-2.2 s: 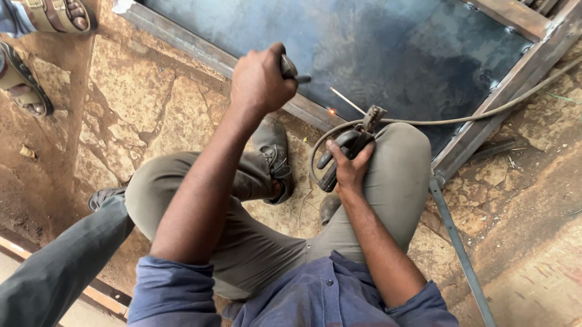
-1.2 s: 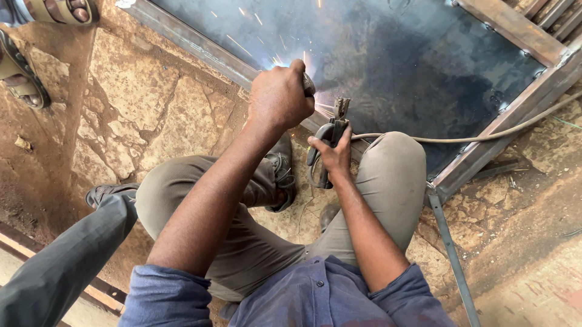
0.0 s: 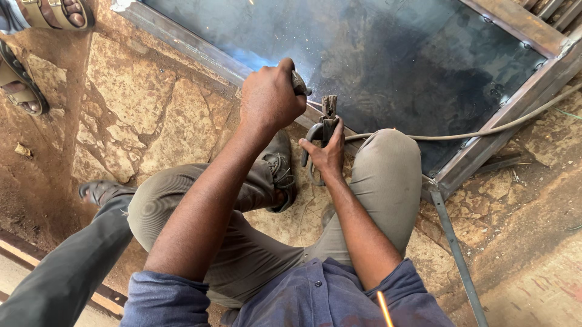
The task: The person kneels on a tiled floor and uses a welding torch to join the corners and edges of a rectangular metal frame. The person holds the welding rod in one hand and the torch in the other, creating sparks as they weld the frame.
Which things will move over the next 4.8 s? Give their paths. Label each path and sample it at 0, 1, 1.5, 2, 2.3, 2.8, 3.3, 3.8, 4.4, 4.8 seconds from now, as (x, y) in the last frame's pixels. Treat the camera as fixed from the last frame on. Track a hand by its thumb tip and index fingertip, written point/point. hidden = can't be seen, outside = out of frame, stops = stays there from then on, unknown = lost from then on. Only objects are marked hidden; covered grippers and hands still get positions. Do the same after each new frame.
small hammer with metal head: (299, 84) (301, 87) (299, 86) (296, 83) (292, 83) (251, 58) (247, 57) (246, 54) stops
black welding electrode holder with rod and cable: (324, 135) (325, 136) (325, 134) (339, 140) (337, 136) (316, 127) (295, 108) (289, 99) (286, 108) (285, 105)
left hand: (293, 91)/(286, 81) (294, 91)/(288, 82) (293, 91)/(287, 81) (298, 90)/(284, 79) (298, 94)/(284, 82) (256, 62)/(243, 63) (247, 65)/(238, 49) (246, 59)/(235, 50) (241, 60)/(232, 51) (240, 62)/(231, 51)
right hand: (301, 142)/(343, 119) (304, 141)/(344, 119) (302, 141)/(344, 117) (318, 137)/(357, 129) (315, 135)/(350, 126) (292, 131)/(328, 117) (273, 113)/(300, 97) (267, 110)/(302, 83) (263, 121)/(298, 94) (263, 120)/(295, 94)

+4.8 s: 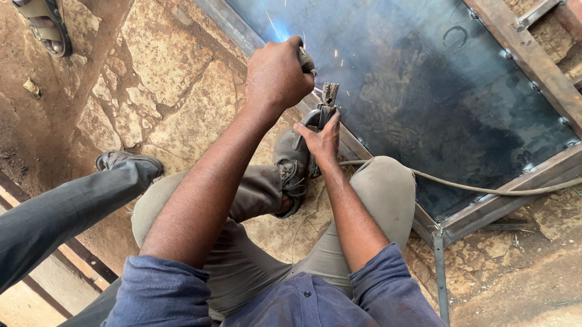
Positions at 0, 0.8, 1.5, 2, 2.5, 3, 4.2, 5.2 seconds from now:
small hammer with metal head: (306, 62) (305, 65) (310, 62) (316, 95) (288, 89) (260, 65) (272, 47) (275, 45)
black welding electrode holder with rod and cable: (322, 118) (320, 112) (358, 131) (482, 140) (386, 124) (345, 126) (315, 105) (316, 105)
left hand: (302, 70)/(296, 56) (300, 76)/(295, 63) (307, 69)/(302, 64) (311, 100)/(306, 85) (284, 95)/(280, 77) (255, 75)/(252, 58) (269, 54)/(259, 44) (272, 54)/(261, 40)
right hand: (297, 126)/(334, 109) (294, 122)/(331, 106) (348, 119)/(374, 116) (429, 138)/(526, 124) (361, 123)/(400, 110) (326, 123)/(350, 111) (293, 115)/(330, 86) (296, 114)/(334, 90)

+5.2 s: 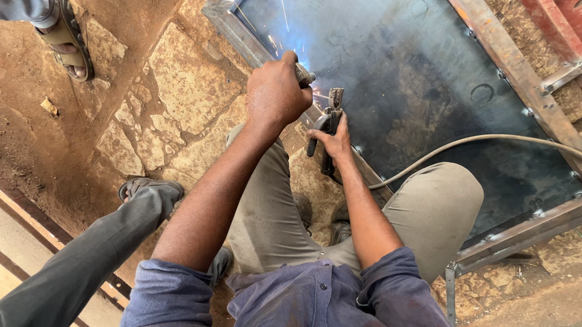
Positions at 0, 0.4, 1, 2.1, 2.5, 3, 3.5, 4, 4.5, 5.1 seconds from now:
small hammer with metal head: (303, 76) (302, 76) (303, 76) (294, 73) (290, 71) (273, 64) (251, 31) (260, 28) (264, 24) (269, 21)
black welding electrode holder with rod and cable: (329, 126) (329, 126) (322, 126) (357, 113) (424, 110) (400, 116) (389, 116) (329, 113) (305, 97) (301, 98)
left hand: (300, 84)/(290, 71) (298, 84)/(289, 70) (299, 85)/(290, 72) (309, 81)/(282, 72) (305, 77)/(279, 64) (272, 72)/(266, 59) (264, 39)/(243, 27) (263, 32)/(250, 23) (264, 36)/(250, 18) (267, 30)/(256, 16)
right hand: (310, 134)/(346, 112) (310, 134)/(346, 111) (303, 140)/(340, 111) (338, 110)/(366, 92) (428, 100)/(441, 89) (394, 108)/(409, 99) (385, 107)/(399, 99) (312, 116)/(338, 85) (287, 105)/(324, 72) (283, 109)/(319, 75)

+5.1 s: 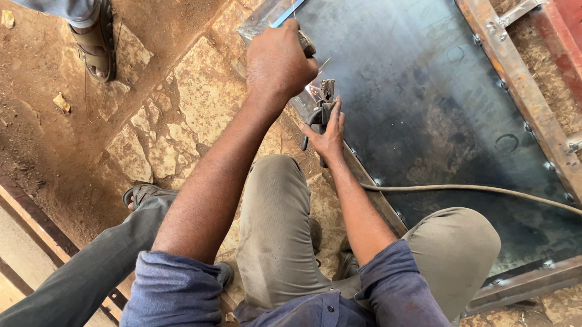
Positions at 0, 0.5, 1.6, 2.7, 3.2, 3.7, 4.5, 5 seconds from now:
small hammer with metal head: (307, 46) (306, 44) (306, 45) (307, 46) (311, 47) (309, 50) (276, 65) (287, 65)
black welding electrode holder with rod and cable: (321, 117) (317, 115) (319, 115) (359, 139) (303, 141) (302, 155) (470, 186) outside
left hand: (304, 55)/(294, 39) (304, 55)/(293, 39) (303, 57)/(292, 38) (302, 56)/(293, 42) (308, 52)/(298, 38) (304, 60)/(295, 38) (276, 70)/(271, 58) (283, 70)/(280, 63)
right hand: (301, 127)/(342, 96) (297, 126)/(339, 96) (298, 124)/(339, 94) (364, 140)/(373, 117) (292, 160)/(318, 130) (287, 171)/(315, 147) (504, 221)/(467, 180) (553, 217)/(560, 195)

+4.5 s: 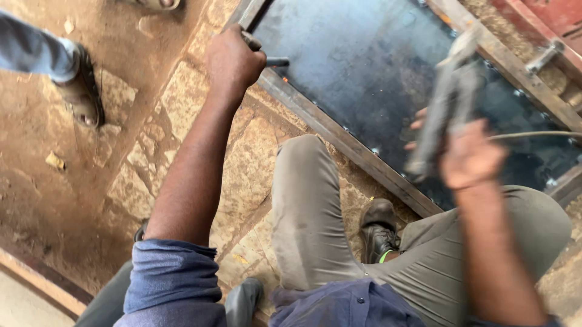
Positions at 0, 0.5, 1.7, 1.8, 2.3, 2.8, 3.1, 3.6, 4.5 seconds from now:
small hammer with metal head: (255, 47) (265, 43) (232, 0) outside outside stops
black welding electrode holder with rod and cable: (446, 104) (579, 105) (317, 63) (314, 62) (291, 68) (290, 70) (288, 71) (289, 70) (289, 64)
left hand: (256, 51)/(249, 42) (262, 48)/(258, 43) (232, 10)/(221, 4) (234, 6)/outside (234, 10)/outside (237, 11)/outside (232, 9)/outside (232, 11)/outside (236, 13)/outside
right hand: (480, 120)/(442, 104) (515, 103)/(517, 92) (317, 108)/(320, 47) (315, 108)/(317, 47) (292, 103)/(291, 50) (294, 103)/(288, 50) (294, 104)/(288, 51) (293, 103)/(289, 51) (288, 97)/(291, 47)

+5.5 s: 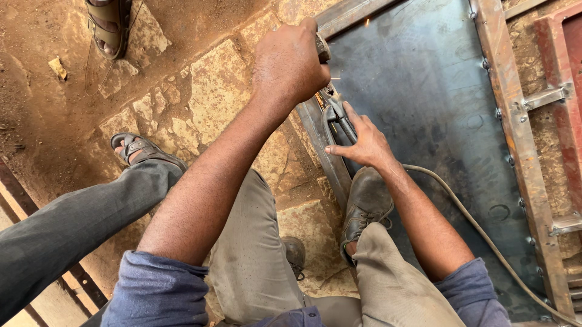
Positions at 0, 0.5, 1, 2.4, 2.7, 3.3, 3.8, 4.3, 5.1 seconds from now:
small hammer with metal head: (322, 49) (318, 49) (321, 51) (272, 74) (294, 60) (299, 71) (303, 81) (300, 79) (309, 75)
black welding electrode holder with rod and cable: (339, 120) (340, 115) (345, 113) (387, 100) (386, 93) (365, 88) (360, 85) (367, 72) (365, 76)
left hand: (315, 64)/(306, 41) (314, 62)/(304, 44) (315, 66)/(306, 46) (264, 81)/(261, 68) (293, 70)/(280, 55) (300, 79)/(290, 52) (301, 93)/(288, 74) (298, 91)/(287, 72) (305, 88)/(293, 67)
right hand: (326, 153)/(347, 102) (329, 148)/(348, 98) (331, 145)/(353, 96) (371, 142)/(400, 87) (372, 141)/(398, 80) (358, 130)/(372, 75) (358, 131)/(368, 73) (366, 110)/(377, 62) (362, 116)/(371, 62)

